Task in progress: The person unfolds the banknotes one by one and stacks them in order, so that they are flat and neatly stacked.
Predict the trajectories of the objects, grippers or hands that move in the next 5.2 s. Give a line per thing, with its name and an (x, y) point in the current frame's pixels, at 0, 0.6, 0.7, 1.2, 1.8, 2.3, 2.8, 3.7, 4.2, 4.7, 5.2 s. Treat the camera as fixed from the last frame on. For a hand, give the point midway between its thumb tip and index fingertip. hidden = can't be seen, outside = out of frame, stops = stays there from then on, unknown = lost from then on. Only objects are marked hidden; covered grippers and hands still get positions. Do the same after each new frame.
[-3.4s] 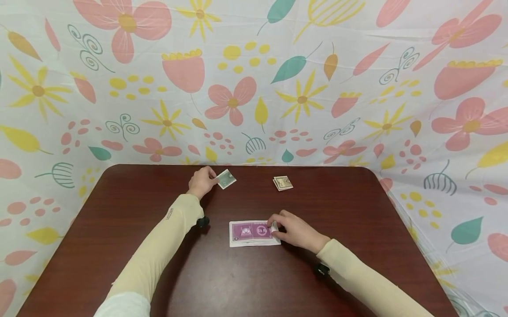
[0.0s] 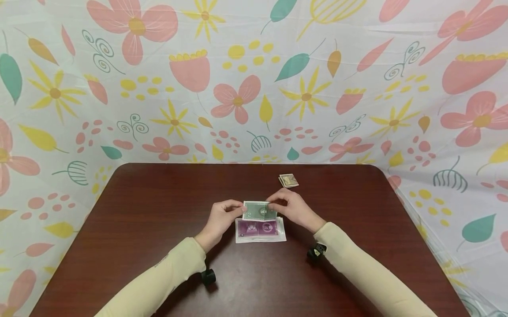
green banknote: (260, 211) (260, 208) (259, 210) (260, 219) (258, 226) stops
left hand: (254, 209) (248, 207) (248, 207) (252, 218) (251, 225) stops
right hand: (276, 205) (286, 202) (285, 204) (284, 214) (282, 221) (281, 223) (281, 225) (300, 195) (302, 179) (300, 179) (303, 183)

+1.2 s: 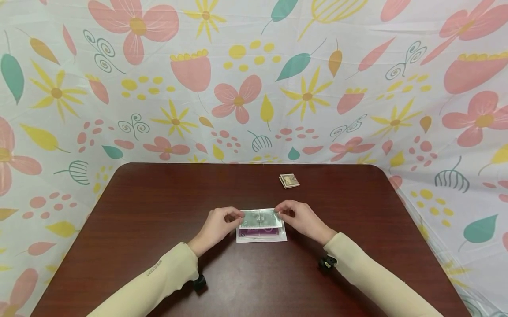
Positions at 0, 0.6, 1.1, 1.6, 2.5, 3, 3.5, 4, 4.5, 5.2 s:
tan banknote: (290, 180) (290, 180) (290, 180) (290, 180) (290, 180) (289, 181) (288, 182) (287, 186) (284, 193) (270, 206)
left hand: (252, 218) (251, 224) (251, 227) (251, 228) (250, 229) (250, 228) (250, 228) (250, 228) (250, 225) (256, 216)
right hand: (285, 214) (283, 221) (282, 223) (281, 224) (300, 195) (303, 178) (301, 179) (304, 183) (299, 188) (285, 200)

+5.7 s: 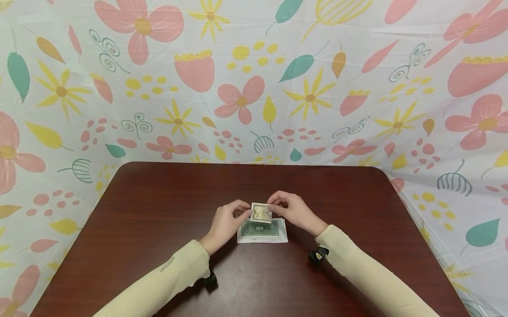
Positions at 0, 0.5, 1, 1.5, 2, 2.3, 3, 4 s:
tan banknote: (261, 212) (258, 212) (258, 212) (258, 212) (261, 211) (261, 210) (261, 218) (261, 228)
left hand: (260, 210) (258, 211) (258, 212) (258, 211) (255, 209) (253, 210) (253, 218) (253, 226)
right hand: (276, 207) (273, 207) (272, 206) (271, 206) (276, 204) (284, 205) (285, 217) (285, 226)

